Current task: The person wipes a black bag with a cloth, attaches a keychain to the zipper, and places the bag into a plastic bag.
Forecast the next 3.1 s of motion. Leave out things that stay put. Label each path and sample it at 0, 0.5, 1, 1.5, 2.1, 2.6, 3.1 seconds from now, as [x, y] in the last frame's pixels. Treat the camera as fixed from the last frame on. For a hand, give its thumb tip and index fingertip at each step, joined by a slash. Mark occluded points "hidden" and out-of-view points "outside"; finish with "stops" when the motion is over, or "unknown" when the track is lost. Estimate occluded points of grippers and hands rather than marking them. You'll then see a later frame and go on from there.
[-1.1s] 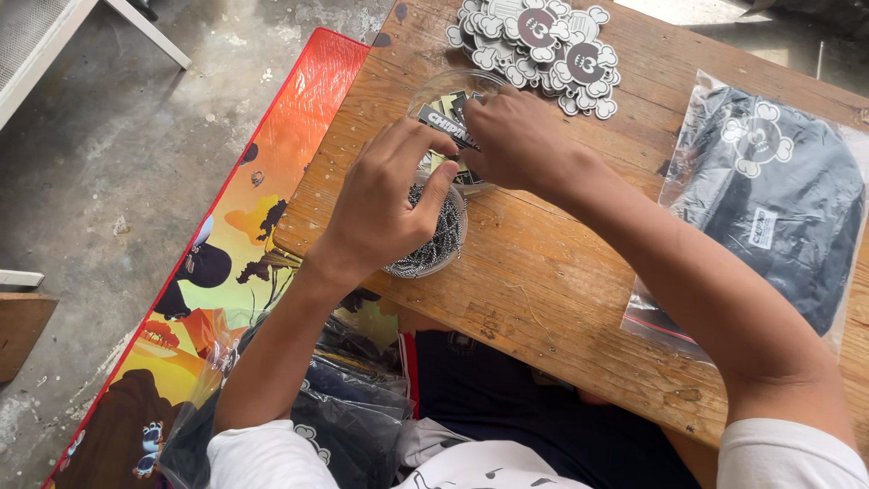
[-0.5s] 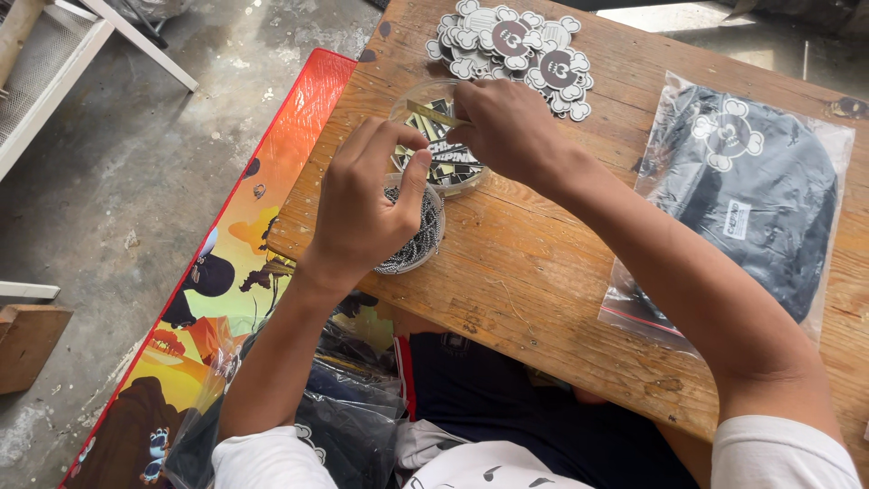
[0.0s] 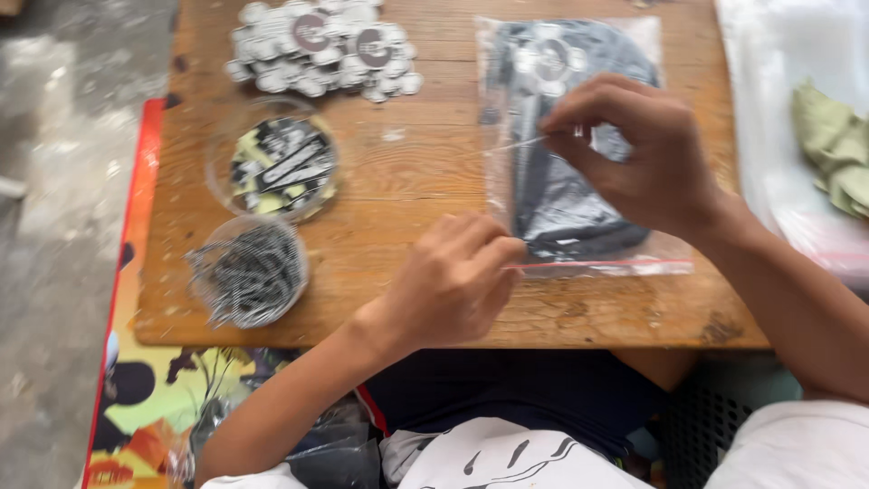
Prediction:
black rectangular CHIPINDI sticker: [524, 141] [649, 301] [566, 158] [570, 168] stops
clear zip bag containing a black pouch: [577, 147] [603, 135] [592, 137] [581, 146] stops
left hand: [517, 274]/[517, 254] [581, 224]/[586, 228] [579, 245]/[587, 241] [542, 265]/[567, 236] [544, 265]/[559, 237] [549, 269]/[561, 242] [549, 272]/[560, 242]
right hand: [541, 136]/[545, 132] [687, 341]/[687, 311] [567, 258]/[584, 180] [680, 289]/[691, 283] [703, 253]/[706, 258] [695, 258]/[702, 265] [694, 257]/[698, 268]

